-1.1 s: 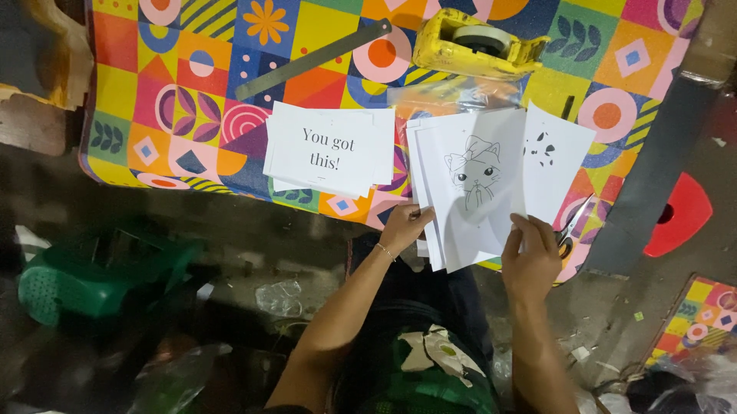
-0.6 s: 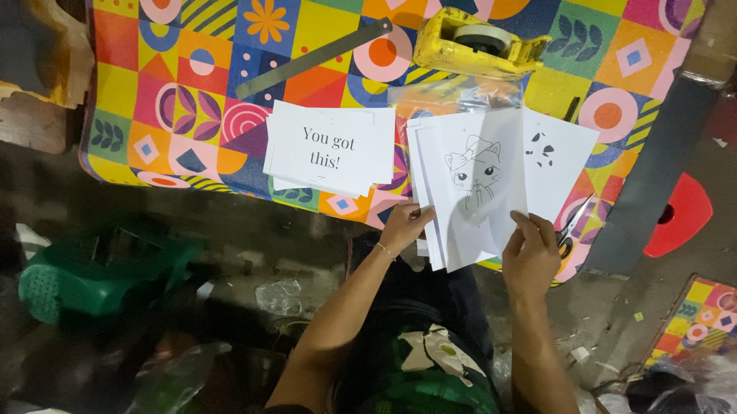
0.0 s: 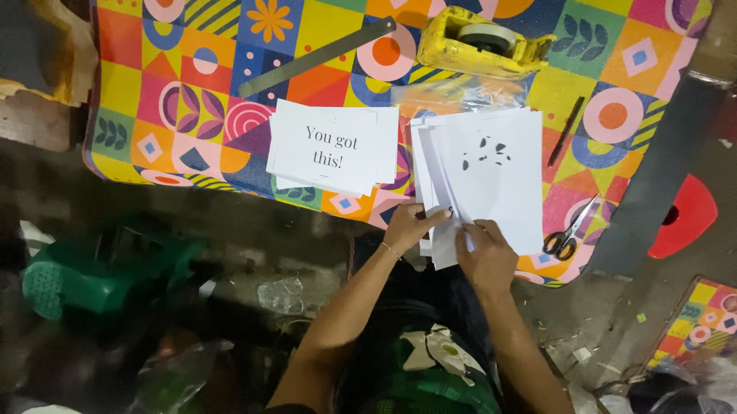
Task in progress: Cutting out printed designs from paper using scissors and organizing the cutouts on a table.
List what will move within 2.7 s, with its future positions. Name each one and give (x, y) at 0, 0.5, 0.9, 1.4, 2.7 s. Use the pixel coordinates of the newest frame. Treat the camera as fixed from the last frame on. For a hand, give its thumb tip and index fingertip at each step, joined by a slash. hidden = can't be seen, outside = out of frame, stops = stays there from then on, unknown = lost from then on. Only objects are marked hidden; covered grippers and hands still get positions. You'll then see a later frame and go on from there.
left hand: (456, 206)/(428, 227) (439, 209)/(432, 225) (435, 212)/(426, 226) (442, 211)/(427, 229) (436, 218)/(439, 215)
right hand: (460, 230)/(468, 227) (524, 221)/(527, 216) (465, 230)/(463, 222) (500, 223)/(500, 228) (507, 224)/(515, 226)

